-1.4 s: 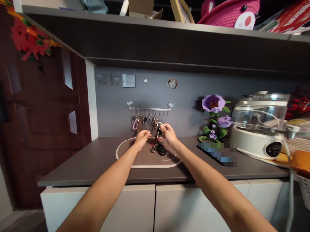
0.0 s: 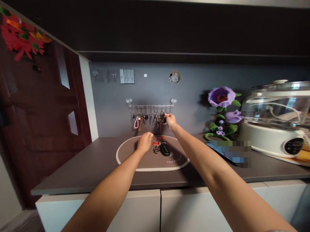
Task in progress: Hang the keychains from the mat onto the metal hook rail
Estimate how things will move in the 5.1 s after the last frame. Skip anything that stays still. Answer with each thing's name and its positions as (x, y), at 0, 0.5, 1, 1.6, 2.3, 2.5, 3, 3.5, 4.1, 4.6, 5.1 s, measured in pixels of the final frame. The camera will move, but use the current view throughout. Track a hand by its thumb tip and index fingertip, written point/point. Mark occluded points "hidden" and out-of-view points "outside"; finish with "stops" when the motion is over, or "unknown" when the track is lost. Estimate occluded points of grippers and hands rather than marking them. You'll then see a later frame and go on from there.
key bunch with black car fob: (163, 149) (163, 149) (163, 149) (163, 149) (163, 149) (163, 149) (161, 148) (160, 144) (162, 141) (163, 143) (158, 143)
left hand: (152, 135)/(153, 139) (153, 135)/(154, 138) (153, 136)/(154, 137) (155, 138)/(156, 138) (156, 139)/(158, 140) (156, 139)/(158, 141) (156, 138)/(157, 138) (164, 139)/(162, 136) (159, 138)/(161, 132) (161, 135)/(162, 134) (158, 132)/(158, 133)
right hand: (164, 113)/(165, 116) (165, 116)/(165, 117) (168, 123)/(169, 120) (167, 128)/(169, 126) (165, 143)/(163, 142) (164, 145)/(162, 143) (164, 141)/(163, 140) (163, 136)/(162, 133) (166, 131)/(167, 126) (165, 131)/(166, 128) (161, 135)/(160, 135)

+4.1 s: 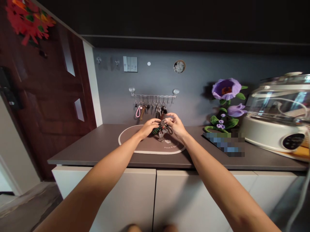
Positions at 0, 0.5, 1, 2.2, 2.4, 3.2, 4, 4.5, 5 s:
key bunch with black car fob: (162, 128) (162, 130) (157, 130) (171, 111) (171, 110) (171, 112) stops
left hand: (159, 126)/(161, 121) (161, 123)/(162, 122) (159, 120)/(158, 121) (154, 121)/(156, 125) (154, 121)/(156, 126) (154, 120)/(155, 125) (154, 121)/(155, 126) (155, 123)/(155, 127) (153, 127)/(155, 127)
right hand: (166, 119)/(167, 115) (165, 120)/(166, 117) (161, 123)/(160, 124) (172, 100)/(172, 104) (172, 99)/(172, 103) (170, 103)/(171, 105) (172, 105)/(171, 106) (166, 117)/(165, 117) (161, 127)/(160, 127)

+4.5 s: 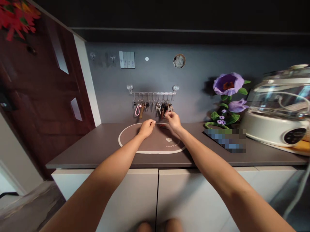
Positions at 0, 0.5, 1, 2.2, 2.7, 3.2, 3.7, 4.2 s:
key with red tag: (161, 125) (160, 126) (160, 126) (162, 119) (171, 112) (177, 103) (176, 103) hidden
right hand: (166, 114)/(165, 114) (162, 125)/(161, 125) (160, 125)/(160, 126) (163, 116)/(163, 117) (172, 107)/(172, 111) (177, 99)/(177, 102) (176, 101)/(175, 101) unknown

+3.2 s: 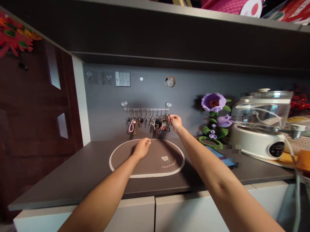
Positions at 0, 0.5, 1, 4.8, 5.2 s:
keychain with brown leather fob: (157, 126) (157, 126) (157, 126) hidden (158, 150)
key bunch with black car fob: (164, 125) (164, 125) (164, 125) hidden (160, 145)
key with red tag: (170, 120) (169, 119) hidden hidden (161, 139)
keychain with pink loop strap: (132, 126) (132, 126) (132, 126) (136, 120) (132, 148)
keychain with brown and brass charm: (136, 127) (136, 127) (136, 127) (139, 127) (132, 156)
left hand: (149, 142)/(151, 144) (149, 142)/(151, 144) (149, 142)/(151, 143) (133, 114)/(137, 115) (128, 132)/(128, 135)

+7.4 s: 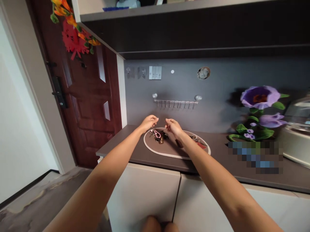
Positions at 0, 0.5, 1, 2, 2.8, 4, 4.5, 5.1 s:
keychain with pink loop strap: (157, 134) (157, 134) (157, 134) (156, 124) (156, 120) (157, 128) (158, 126) (155, 112)
left hand: (159, 118)/(157, 120) (153, 126)/(155, 127) (153, 131)/(157, 130) (153, 126)/(154, 126) (158, 122)/(157, 124) (157, 121)/(154, 126) (153, 120)/(154, 122) (150, 119)/(151, 121)
right hand: (166, 118)/(166, 122) (161, 125)/(159, 124) (161, 127)/(159, 127) (162, 125)/(161, 125) (157, 127)/(156, 126) (163, 121)/(162, 123) (164, 118)/(163, 120) (161, 105)/(160, 106)

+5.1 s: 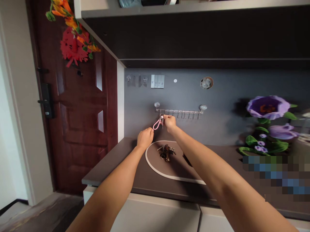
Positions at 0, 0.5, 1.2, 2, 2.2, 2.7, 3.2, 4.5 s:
small set of silver keys: (161, 150) (161, 150) (161, 150) (161, 150) (161, 150) (161, 150) (160, 146) (161, 138)
left hand: (152, 130)/(153, 133) (153, 131)/(152, 133) (154, 132)/(154, 134) (159, 143)/(160, 142) (159, 147)/(160, 146) (159, 148)/(158, 149) (157, 140)/(157, 142) (158, 130)/(157, 132)
right hand: (164, 115)/(163, 116) (162, 115)/(161, 116) (161, 122)/(160, 121) (167, 137)/(165, 135) (167, 141)/(165, 139) (166, 142)/(163, 140) (166, 141)/(164, 139) (163, 139)/(161, 136)

